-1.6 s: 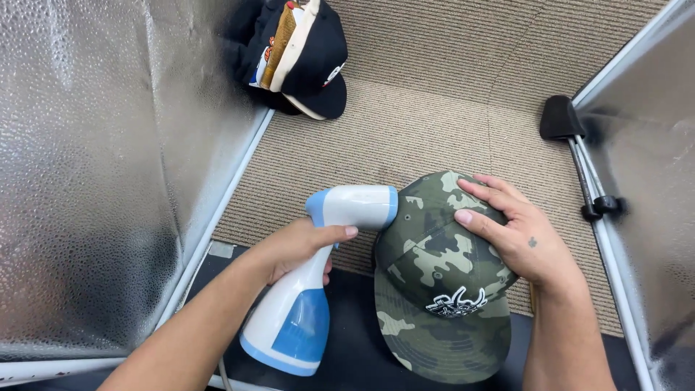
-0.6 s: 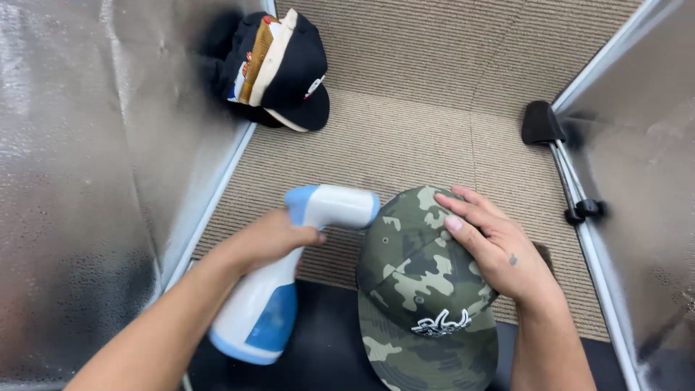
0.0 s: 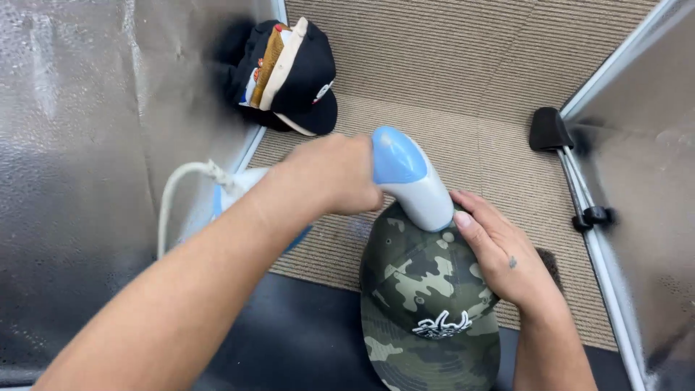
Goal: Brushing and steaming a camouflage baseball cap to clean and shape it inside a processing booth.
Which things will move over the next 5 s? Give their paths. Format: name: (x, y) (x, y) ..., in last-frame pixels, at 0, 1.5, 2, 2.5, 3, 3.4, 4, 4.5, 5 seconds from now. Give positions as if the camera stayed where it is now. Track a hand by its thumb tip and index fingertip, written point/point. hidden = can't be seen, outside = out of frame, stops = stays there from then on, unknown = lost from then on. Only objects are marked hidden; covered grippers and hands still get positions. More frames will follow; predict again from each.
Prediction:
camouflage baseball cap: (429, 293) (433, 294) (432, 291) (432, 290) (431, 288) (430, 289) (434, 297) (438, 303) (450, 275)
white and blue handheld steamer: (315, 190) (347, 132) (369, 129) (253, 232) (288, 332) (305, 246) (293, 312) (305, 278) (327, 313)
left hand: (384, 192)/(360, 155) (402, 152)/(395, 145) (427, 147)/(424, 146) (310, 232)/(300, 212) (323, 310)/(315, 304) (343, 227)/(337, 221) (309, 316)/(312, 331) (342, 244)/(338, 220) (347, 291)/(362, 261)
right hand: (458, 213)/(449, 192) (481, 209)/(502, 171) (485, 210)/(501, 175) (485, 209)/(492, 176) (482, 211)/(472, 179) (474, 207)/(462, 188) (512, 238)/(508, 226) (472, 302)/(514, 249) (507, 257)/(529, 198)

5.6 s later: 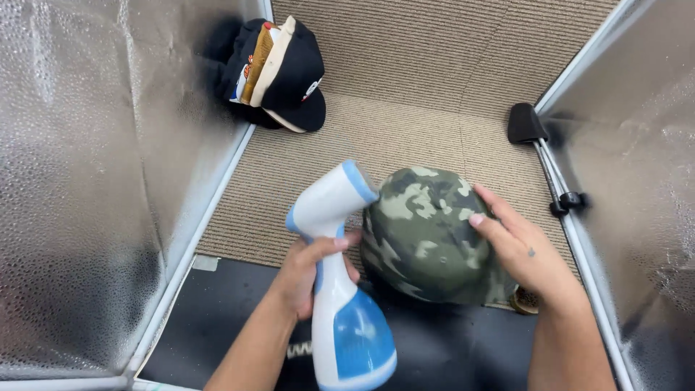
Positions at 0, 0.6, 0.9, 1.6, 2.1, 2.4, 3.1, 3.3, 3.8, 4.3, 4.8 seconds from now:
camouflage baseball cap: (432, 236) (423, 228) (431, 232) (443, 252) (445, 254) (436, 234) (428, 231) stops
white and blue handheld steamer: (337, 276) (326, 276) (338, 302) (314, 214) (312, 201) (284, 246) (317, 319) (321, 326) (313, 319) (320, 305) (327, 307)
left hand: (345, 244)/(359, 237) (341, 244)/(339, 227) (349, 275)/(353, 261) (374, 215)/(377, 192) (376, 208)/(382, 183) (324, 244)/(316, 218) (345, 295)/(337, 299) (348, 310)/(344, 304) (341, 303)/(334, 304) (345, 284)/(338, 294) (349, 296)/(343, 297)
right hand: (476, 218)/(476, 186) (466, 198)/(448, 165) (459, 186)/(427, 170) (446, 181)/(431, 165) (450, 181)/(427, 165) (445, 180)/(431, 166) (441, 180)/(430, 167) (442, 181)/(430, 167) (441, 182)/(431, 168) (437, 179)/(426, 170) (435, 182)/(417, 170)

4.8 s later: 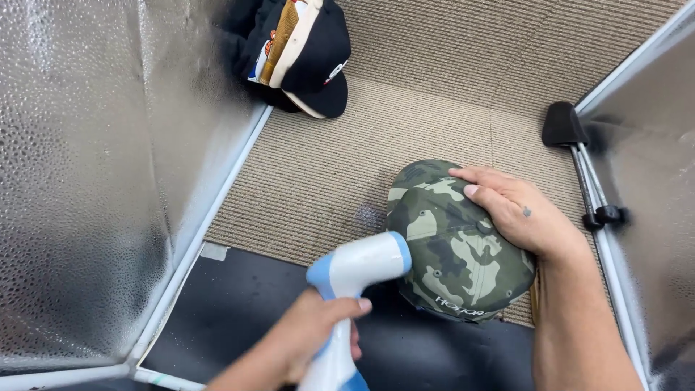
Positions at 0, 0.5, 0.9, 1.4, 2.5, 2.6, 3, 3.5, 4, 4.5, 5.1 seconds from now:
camouflage baseball cap: (459, 240) (455, 243) (456, 248) (451, 249) (453, 247) (454, 249) (456, 241) (457, 240) (458, 246) (454, 254) (456, 245)
white and blue handheld steamer: (342, 315) (296, 250) (331, 154) (346, 129) (313, 151) (325, 151) (291, 289) (308, 277) (317, 201) (323, 175) (297, 199)
left hand: (366, 306)/(358, 305) (340, 243)/(334, 222) (391, 175)/(395, 129) (404, 147)/(395, 137) (383, 164)/(380, 152) (386, 167)/(384, 154) (336, 269)/(335, 260) (348, 254)/(342, 251) (352, 202)/(348, 195) (377, 181)/(364, 143) (355, 195)/(363, 176)
right hand: (473, 190)/(451, 174) (470, 186)/(453, 175) (488, 172)/(465, 153) (495, 170)/(470, 143) (490, 181)/(467, 146) (492, 181)/(471, 147) (491, 176)/(470, 146) (488, 176)/(467, 147) (482, 180)/(463, 150) (479, 180)/(460, 149) (484, 179)/(466, 148)

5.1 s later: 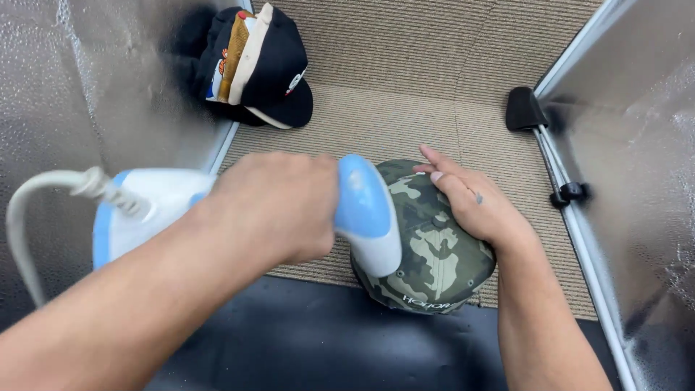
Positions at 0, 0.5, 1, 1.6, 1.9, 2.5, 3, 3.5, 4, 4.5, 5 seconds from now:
white and blue handheld steamer: (244, 217) (266, 279) (238, 295) (214, 283) (219, 162) (205, 159) stops
wooden bristle brush: (510, 282) (510, 282) (510, 282) (510, 282) (510, 282) (510, 282) (510, 282) (548, 246) (568, 222) (376, 212) (442, 112)
left hand: (303, 206)/(314, 185) (344, 259)/(357, 249) (320, 264)/(329, 260) (263, 272)/(241, 248) (236, 151)/(186, 142) (224, 155)/(181, 151) (230, 215)/(180, 204) (404, 302)/(353, 265) (397, 301)/(357, 267) (400, 303)/(366, 275) (399, 291)/(369, 265)
right hand: (436, 174)/(419, 145) (438, 176)/(421, 145) (438, 175)/(418, 160) (436, 173)/(418, 147) (433, 172)/(417, 148) (435, 169)/(418, 150) (527, 227)/(545, 212) (530, 269)/(545, 246) (572, 208)/(546, 183) (386, 230)/(404, 219) (433, 120)/(452, 107)

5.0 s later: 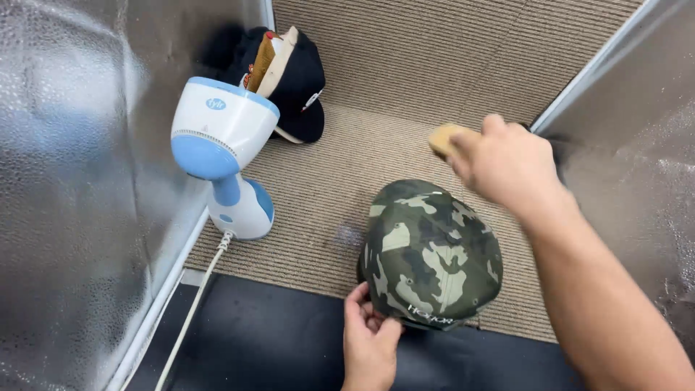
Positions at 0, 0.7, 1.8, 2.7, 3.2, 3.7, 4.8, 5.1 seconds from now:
camouflage baseball cap: (431, 254) (417, 289) (422, 282) (394, 281) (399, 295) (400, 283) (399, 288) (400, 290)
wooden bristle brush: (456, 144) (496, 265) (461, 199) (492, 264) (459, 212) (481, 259) (486, 228) (488, 218)
left hand: (400, 313)/(371, 285) (386, 202)/(390, 197) (408, 343)/(404, 330) (349, 323)/(326, 294) (366, 341)/(342, 315) (367, 331)/(349, 305) (364, 333)/(341, 304) (332, 332)/(280, 301)
right hand: (444, 151)/(460, 140) (514, 253)/(498, 243) (465, 206)/(460, 183) (503, 261)/(496, 242) (464, 205)/(439, 193) (486, 265)/(483, 255) (446, 213)/(435, 226) (498, 232)/(515, 192)

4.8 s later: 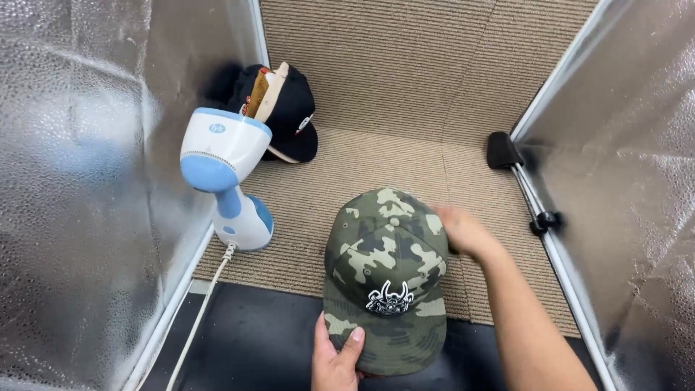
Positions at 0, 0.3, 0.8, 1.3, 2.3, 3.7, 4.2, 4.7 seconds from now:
wooden bristle brush: (456, 218) (455, 208) (372, 227) (369, 181) (310, 251) (368, 339) outside (395, 354)
left hand: (358, 327)/(336, 304) (325, 323)/(277, 298) (377, 264)/(366, 213) (370, 180)/(368, 173) (313, 265)/(296, 246) (344, 347)/(367, 341) outside/(367, 386) (345, 344)/(361, 342)
right hand: (424, 210)/(417, 223) (466, 220)/(482, 186) (403, 287)/(408, 258) (399, 289)/(408, 259) (402, 253)/(417, 251) (397, 225)/(395, 214) outside (409, 389)/(407, 357)

